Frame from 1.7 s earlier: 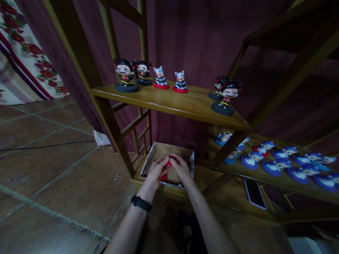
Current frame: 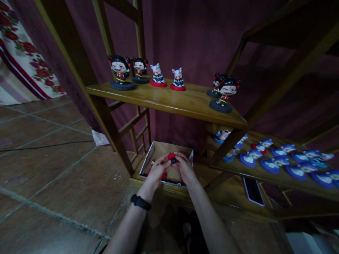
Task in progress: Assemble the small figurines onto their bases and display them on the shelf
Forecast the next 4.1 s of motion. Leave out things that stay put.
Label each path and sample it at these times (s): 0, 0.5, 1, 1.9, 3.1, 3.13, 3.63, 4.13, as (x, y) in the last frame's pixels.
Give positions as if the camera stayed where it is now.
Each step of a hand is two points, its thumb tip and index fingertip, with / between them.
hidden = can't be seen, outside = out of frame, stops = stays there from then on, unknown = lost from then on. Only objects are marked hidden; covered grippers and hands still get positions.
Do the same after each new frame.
left hand: (172, 162)/(171, 154) (171, 162)/(170, 154) (169, 163)/(167, 158) (169, 162)/(168, 157) (168, 161)/(167, 159) stops
right hand: (177, 157)/(175, 153) (176, 158)/(174, 153) (171, 161)/(170, 156) (171, 160)/(171, 157) (171, 159)/(169, 157) stops

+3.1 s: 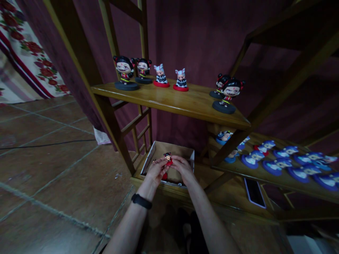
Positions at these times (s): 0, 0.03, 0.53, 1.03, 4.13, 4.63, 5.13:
small black-haired figurine with red base: (168, 159) (168, 159) (168, 160) (168, 160) (163, 169) (171, 167) (173, 167)
left hand: (169, 161)/(168, 159) (169, 161)/(168, 158) (170, 162)/(167, 159) (169, 162)/(168, 160) (165, 171)/(162, 169) (172, 169)/(170, 167) (175, 169)/(173, 167)

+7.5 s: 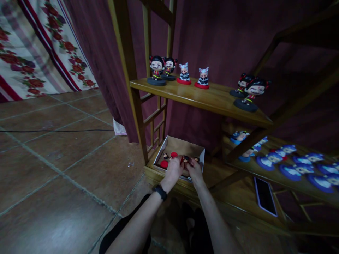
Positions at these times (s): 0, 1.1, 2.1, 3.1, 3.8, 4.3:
left hand: (183, 163)/(184, 161) (183, 167)/(187, 161) (183, 158)/(185, 160) stops

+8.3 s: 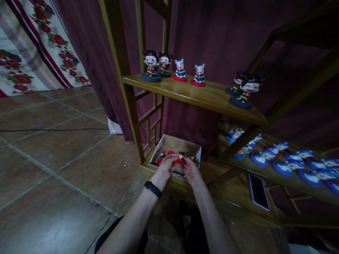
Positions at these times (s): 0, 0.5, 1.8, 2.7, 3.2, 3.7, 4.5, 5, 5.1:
small black-haired figurine with red base: (181, 158) (180, 157) (180, 157) (183, 158) (185, 158) (188, 158) (186, 160) (182, 159) (181, 159)
left hand: (179, 158)/(179, 155) (181, 160)/(179, 157) (181, 158)/(180, 157) (182, 160)/(183, 157) (182, 162)/(183, 159) (182, 167)/(186, 159) (182, 167)/(186, 162) (181, 163)/(183, 159) (180, 161)/(182, 159)

